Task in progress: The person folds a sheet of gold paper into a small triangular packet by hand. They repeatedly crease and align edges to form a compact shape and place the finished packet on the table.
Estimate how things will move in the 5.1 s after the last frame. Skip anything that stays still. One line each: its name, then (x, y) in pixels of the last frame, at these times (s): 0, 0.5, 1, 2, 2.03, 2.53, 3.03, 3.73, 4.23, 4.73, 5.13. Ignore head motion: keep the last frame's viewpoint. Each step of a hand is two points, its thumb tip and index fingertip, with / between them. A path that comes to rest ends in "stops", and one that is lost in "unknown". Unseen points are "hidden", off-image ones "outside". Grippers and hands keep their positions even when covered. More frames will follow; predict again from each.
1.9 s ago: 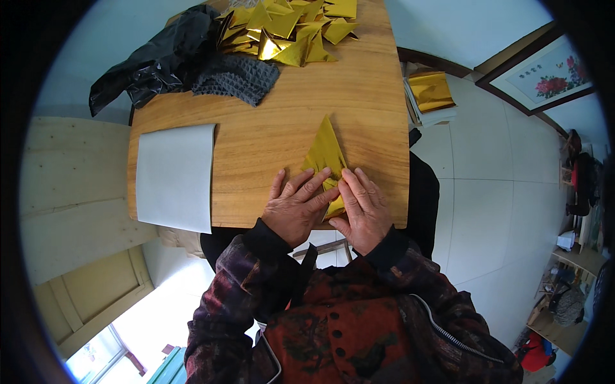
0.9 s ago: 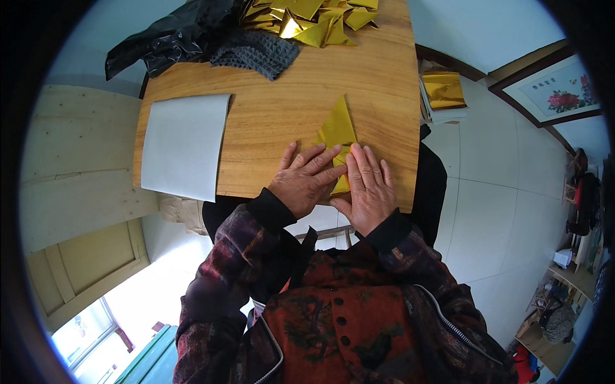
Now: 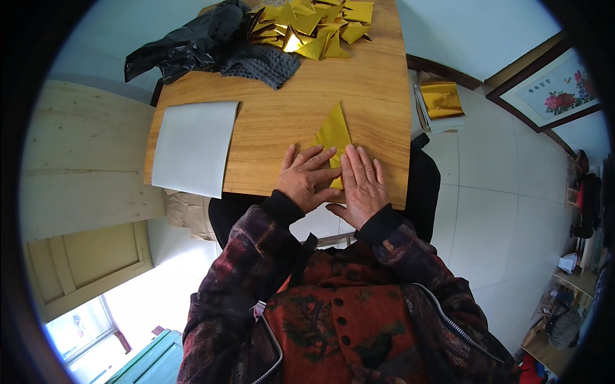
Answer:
left hand: (336, 194)/(341, 170) (333, 186)/(338, 171) (321, 181)/(338, 169) (334, 183)/(335, 153) (334, 184)/(336, 153) (333, 185)/(335, 155) (332, 185)/(337, 154) (334, 184)/(338, 155) (333, 184)/(336, 155) (328, 201)/(338, 159) (322, 205)/(338, 158)
right hand: (331, 205)/(344, 156) (335, 202)/(344, 155) (340, 193)/(343, 153) (343, 188)/(343, 154) (342, 189)/(343, 154) (347, 183)/(347, 153) (363, 176)/(366, 147) (354, 184)/(367, 155) (339, 204)/(341, 170) (342, 218)/(334, 179) (340, 222)/(318, 193)

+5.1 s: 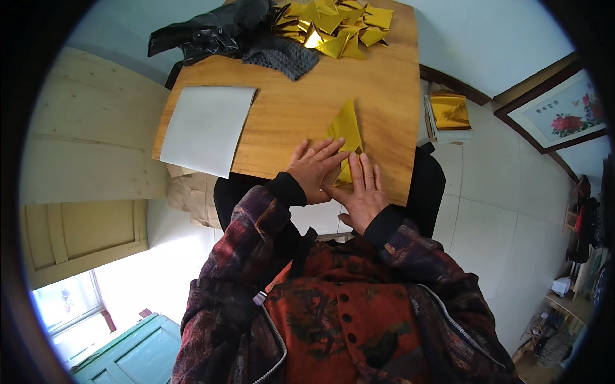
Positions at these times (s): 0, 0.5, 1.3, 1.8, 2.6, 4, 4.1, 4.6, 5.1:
folded gold foil paper: (344, 142) (348, 148) (352, 180) (323, 182) (336, 173) (354, 166) (354, 167) (355, 170) (347, 170)
left hand: (326, 196)/(346, 152) (326, 190)/(345, 149) (320, 186)/(329, 179) (331, 187)/(341, 176) (342, 199)/(342, 178) (346, 195)/(347, 188) (348, 196)/(349, 189) (314, 161)/(316, 145) (342, 175)/(342, 144)
right hand: (342, 215)/(323, 183) (373, 191)/(376, 170) (370, 207)/(367, 204) (353, 213)/(354, 201) (355, 208)/(351, 196) (359, 183)/(356, 183) (358, 184)/(356, 185) (361, 166)/(359, 160) (360, 173)/(353, 163)

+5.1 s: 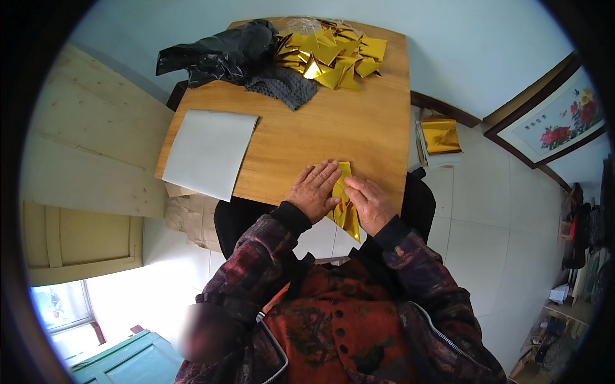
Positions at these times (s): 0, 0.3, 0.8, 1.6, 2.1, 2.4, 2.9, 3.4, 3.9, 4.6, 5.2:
folded gold foil paper: (342, 196) (344, 200) (341, 198) (343, 198) (342, 197) (342, 197) (347, 195) (344, 193) (343, 211) (352, 241) (346, 231)
left hand: (338, 201)/(337, 172) (336, 206)/(338, 174) (339, 208)/(339, 172) (345, 210)/(339, 175) (342, 211)/(338, 172) (342, 211)/(338, 168) (347, 223)/(347, 192) (334, 216)/(328, 212) (342, 219)/(338, 213) (329, 261)/(329, 257) (332, 257)/(328, 244)
right hand: (354, 199)/(348, 189) (364, 213)/(353, 197) (348, 207)/(345, 175) (348, 207)/(347, 175) (348, 208)/(346, 172) (347, 207)/(346, 171) (351, 203)/(349, 170) (351, 200)/(350, 166) (344, 207)/(350, 179) (386, 215)/(378, 209) (374, 197)/(364, 193)

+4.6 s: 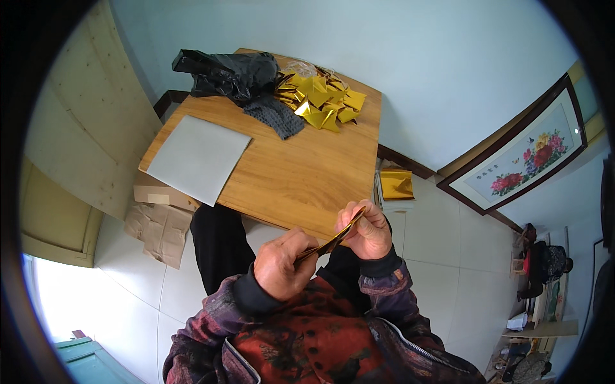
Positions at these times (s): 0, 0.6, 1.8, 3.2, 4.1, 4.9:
folded gold foil paper: (334, 240) (328, 234) (310, 208) (307, 214) (312, 214) (315, 206)
left hand: (313, 258)/(315, 252) (315, 255)/(312, 244) (307, 234)/(312, 218) (304, 219)/(308, 186) (306, 220)/(304, 188) (300, 225)/(308, 192)
right hand: (362, 221)/(355, 217) (351, 209)/(344, 205) (314, 188)/(317, 182) (310, 221)/(315, 194) (325, 243)/(318, 230) (322, 215)/(328, 219)

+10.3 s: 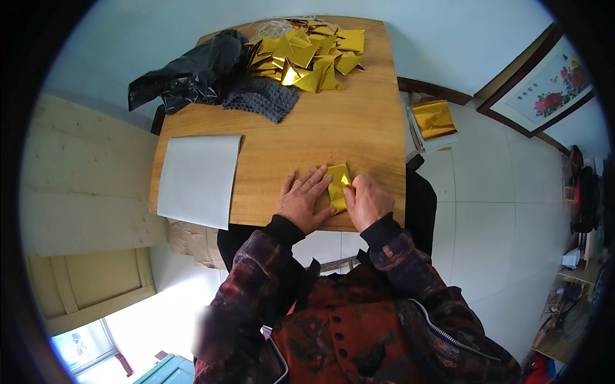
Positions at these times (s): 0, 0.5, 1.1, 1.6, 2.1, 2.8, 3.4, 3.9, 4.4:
left hand: (330, 212)/(329, 177) (330, 210)/(334, 179) (334, 211)/(339, 185) stops
right hand: (347, 189)/(357, 189) (346, 187)/(355, 188) (348, 185)/(356, 186) (348, 186)/(356, 186) (344, 198)/(351, 187) (327, 251)/(327, 215) (360, 219)/(366, 204) (361, 199)/(358, 206) (355, 200)/(360, 209)

